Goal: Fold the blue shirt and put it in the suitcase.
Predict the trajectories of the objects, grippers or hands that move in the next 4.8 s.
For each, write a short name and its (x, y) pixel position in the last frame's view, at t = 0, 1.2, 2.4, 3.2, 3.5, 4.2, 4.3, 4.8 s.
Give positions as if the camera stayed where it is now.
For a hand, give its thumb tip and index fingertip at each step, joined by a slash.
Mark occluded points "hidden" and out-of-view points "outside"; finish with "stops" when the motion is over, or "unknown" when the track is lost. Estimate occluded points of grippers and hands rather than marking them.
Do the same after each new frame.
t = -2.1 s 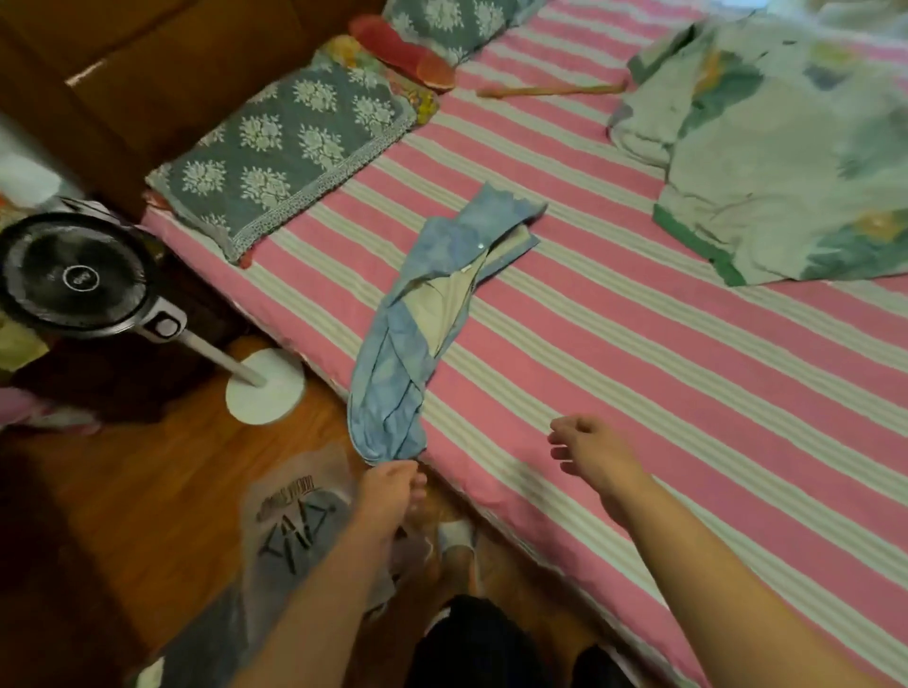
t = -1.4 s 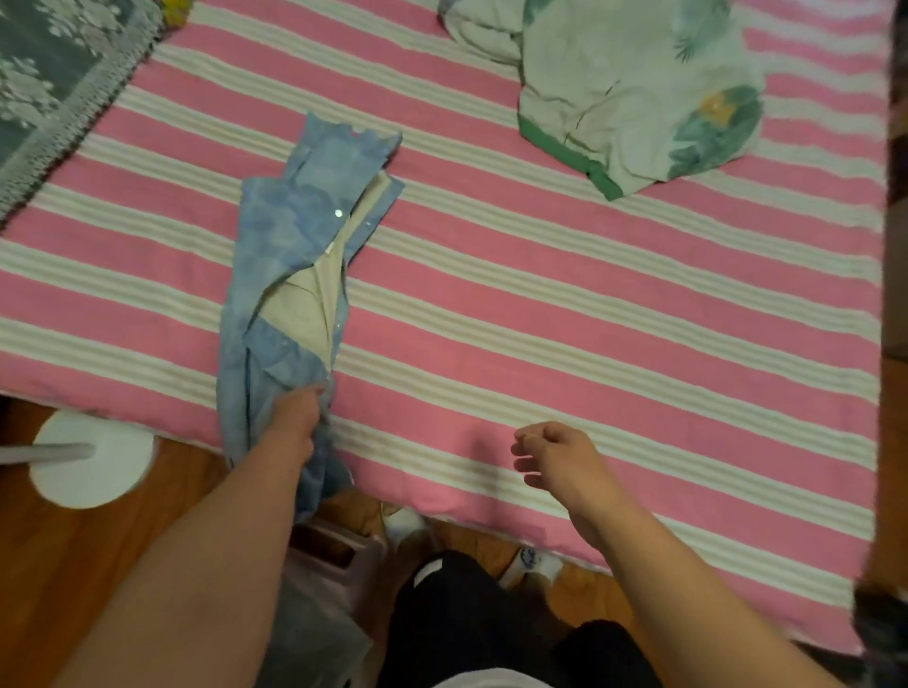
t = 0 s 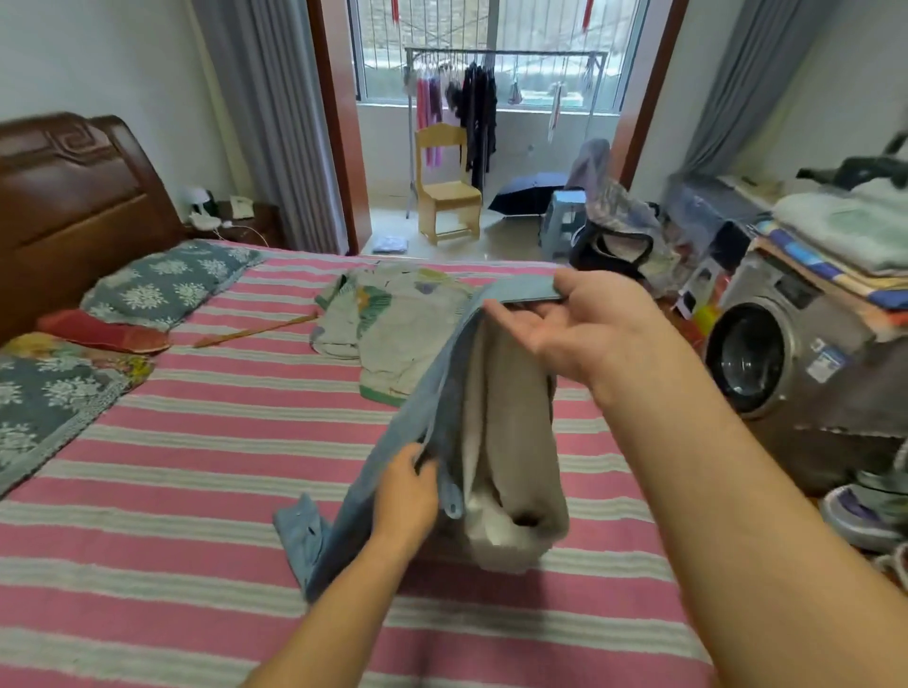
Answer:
blue button-up shirt: (461, 433) (375, 559) (379, 601) (392, 602) (385, 610) (367, 610) (361, 596) (414, 565)
left hand: (430, 459)/(436, 468) (241, 458)/(237, 429) (381, 527)/(377, 481) (373, 531)/(387, 534) (364, 528)/(375, 541) (346, 507)/(333, 534) (324, 462)/(307, 485) (390, 503)/(375, 482)
right hand: (543, 277)/(516, 280) (429, 439)/(432, 434) (374, 520)/(365, 511) (385, 521)/(380, 519) (372, 530)/(366, 521) (387, 570)/(361, 563) (381, 528)/(384, 547) (376, 414)/(371, 463)

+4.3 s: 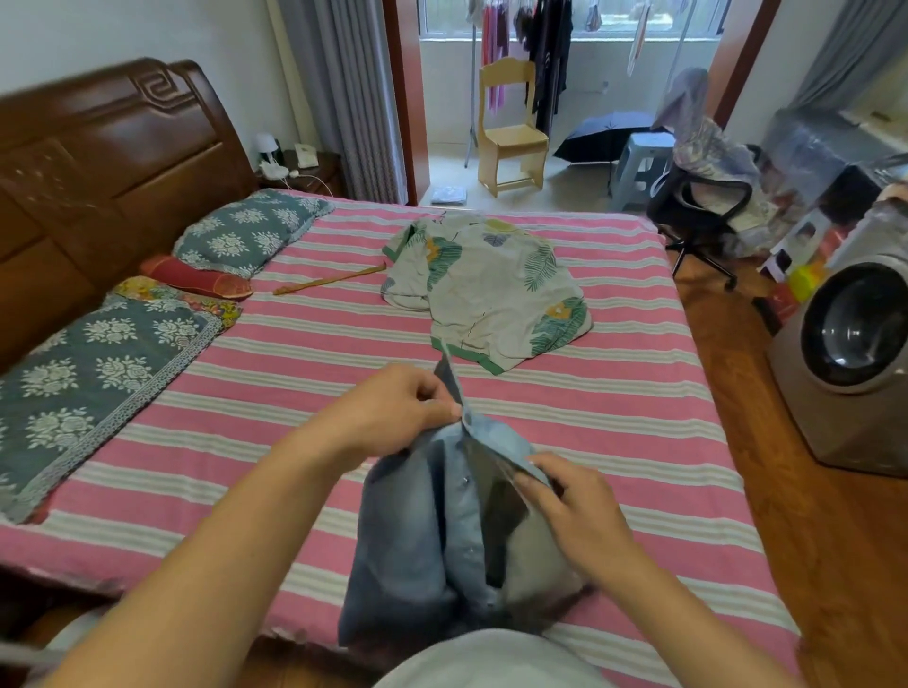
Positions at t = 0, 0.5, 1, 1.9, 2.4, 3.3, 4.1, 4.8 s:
blue button-up shirt: (454, 532) (492, 507) (513, 515) (492, 554) (505, 545) (492, 563) (528, 470) (516, 532)
left hand: (462, 404)/(447, 425) (512, 449)/(494, 428) (453, 462)/(447, 440) (496, 472)/(492, 500) (496, 477)/(491, 509) (488, 464)/(483, 492) (408, 399)/(416, 388) (442, 480)/(440, 477)
right hand: (513, 472)/(518, 489) (523, 359)/(519, 407) (593, 380)/(589, 402) (510, 468)/(522, 501) (524, 474)/(532, 509) (534, 516)/(511, 471) (651, 309)/(635, 329) (598, 396)/(590, 367)

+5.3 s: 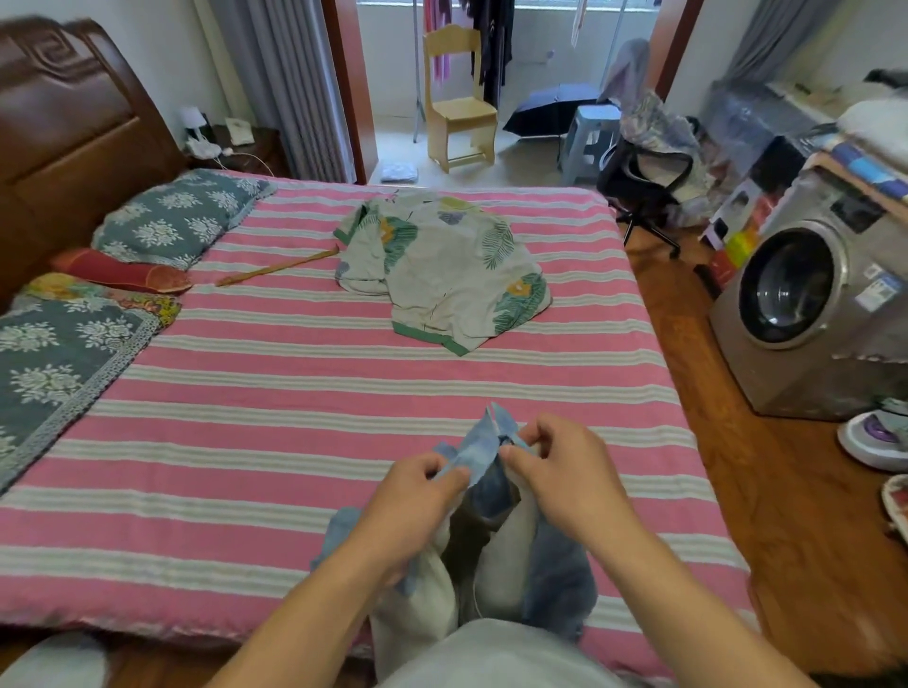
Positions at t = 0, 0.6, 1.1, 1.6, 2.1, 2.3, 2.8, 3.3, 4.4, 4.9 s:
blue button-up shirt: (482, 546) (478, 547) (400, 544) (485, 563) (491, 563) (493, 566) (492, 553) (473, 553) (468, 566) (472, 568)
left hand: (472, 467)/(458, 492) (472, 471)/(466, 504) (513, 460)/(539, 466) (499, 491)/(505, 504) (489, 491)/(490, 519) (487, 499)/(479, 530) (402, 483)/(410, 471) (344, 469)/(343, 454) (457, 503)/(455, 484) (452, 493)/(454, 486)
right hand: (506, 447)/(520, 454) (484, 472)/(478, 486) (497, 511)/(482, 530) (499, 484)/(498, 492) (499, 496)/(500, 505) (495, 504)/(496, 512) (602, 490)/(587, 490) (562, 465)/(567, 484) (472, 473)/(462, 484) (472, 497)/(456, 493)

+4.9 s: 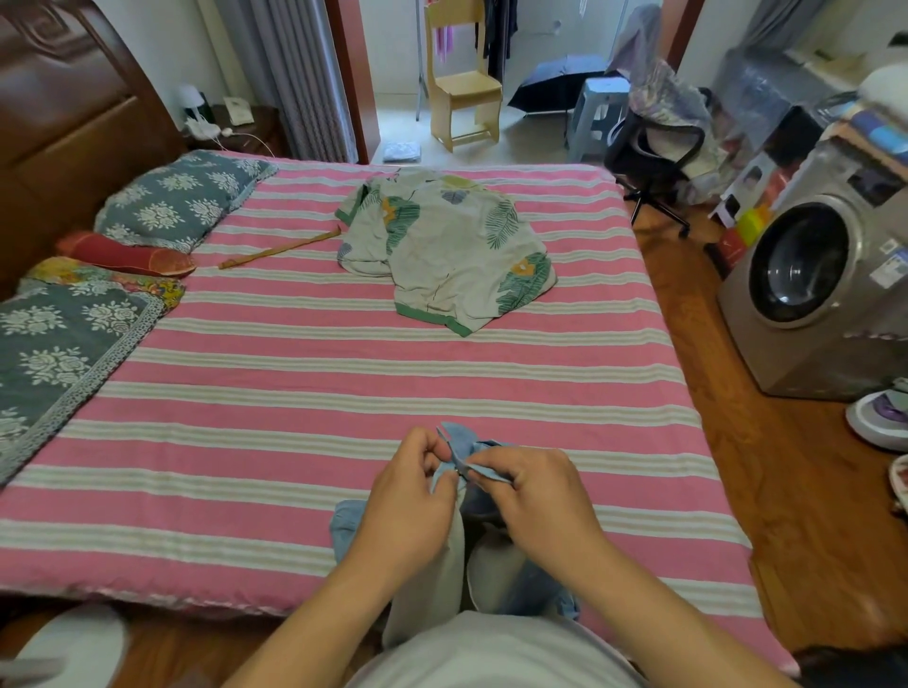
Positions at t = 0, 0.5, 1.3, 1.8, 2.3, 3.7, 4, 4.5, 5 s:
blue button-up shirt: (471, 539) (472, 550) (480, 521) (488, 522) (467, 538) (492, 510) (498, 515) (466, 505) (466, 505)
left hand: (450, 466)/(452, 459) (464, 510)/(457, 478) (388, 460)/(399, 461) (442, 496)/(435, 472) (470, 486)/(455, 477) (371, 446)/(383, 435) (386, 467)/(394, 469) (460, 503)/(474, 495) (473, 487)/(485, 488)
right hand: (471, 470)/(455, 467) (493, 472)/(484, 471) (539, 419)/(549, 448) (518, 414)/(526, 443) (481, 476)/(482, 486) (620, 448)/(595, 437) (580, 446)/(587, 468) (504, 453)/(509, 475) (492, 474)/(491, 484)

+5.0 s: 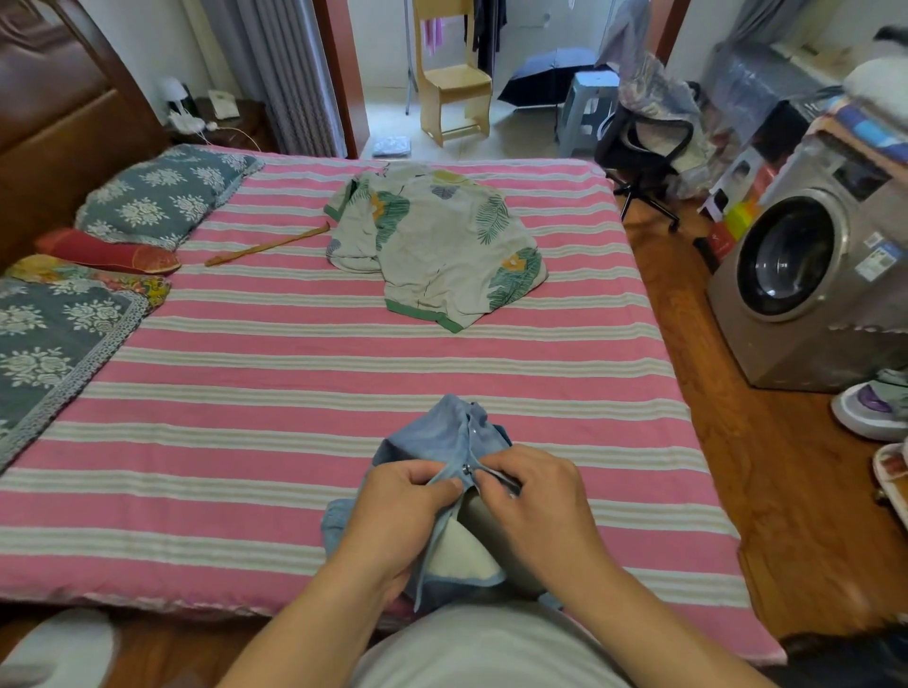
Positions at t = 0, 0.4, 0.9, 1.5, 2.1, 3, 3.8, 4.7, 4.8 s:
blue button-up shirt: (454, 504) (460, 499) (458, 497) (416, 552) (410, 550) (513, 266) (506, 418) (512, 453) (510, 453)
left hand: (461, 486)/(473, 486) (468, 483)/(482, 488) (469, 478)/(485, 477) (247, 674)/(246, 676) (293, 572)/(304, 555) (448, 162)/(471, 145) (430, 451)/(442, 433) (457, 452)/(451, 455) (483, 484)/(458, 472)
right hand: (481, 472)/(479, 482) (481, 478)/(493, 499) (484, 469)/(482, 481) (528, 507)/(534, 519) (448, 494)/(452, 485) (684, 222)/(649, 176) (558, 452)/(552, 429) (592, 441)/(583, 438) (584, 437)/(574, 431)

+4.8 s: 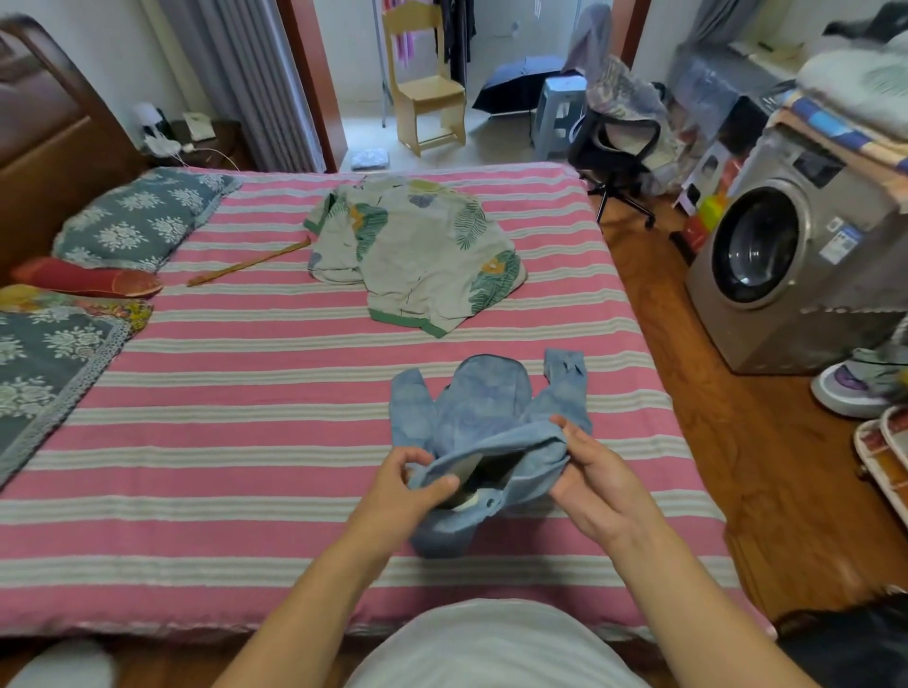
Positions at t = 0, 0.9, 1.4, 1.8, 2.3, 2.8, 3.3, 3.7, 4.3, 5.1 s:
blue button-up shirt: (485, 447) (491, 435) (469, 398) (421, 210) (296, 271) (324, 277) (369, 351) (518, 576) (389, 647) outside
left hand: (460, 478)/(436, 469) (401, 388)/(406, 389) (412, 274)/(417, 266) outside outside outside outside (263, 413)/(282, 417) (138, 422)/(164, 410) (124, 545)/(131, 558)
right hand: (556, 427)/(546, 421) (543, 484)/(538, 459) (483, 310)/(460, 290) outside (416, 168)/(373, 154) outside outside (888, 160)/(855, 248) (775, 521)/(750, 509) (588, 603)/(605, 588)

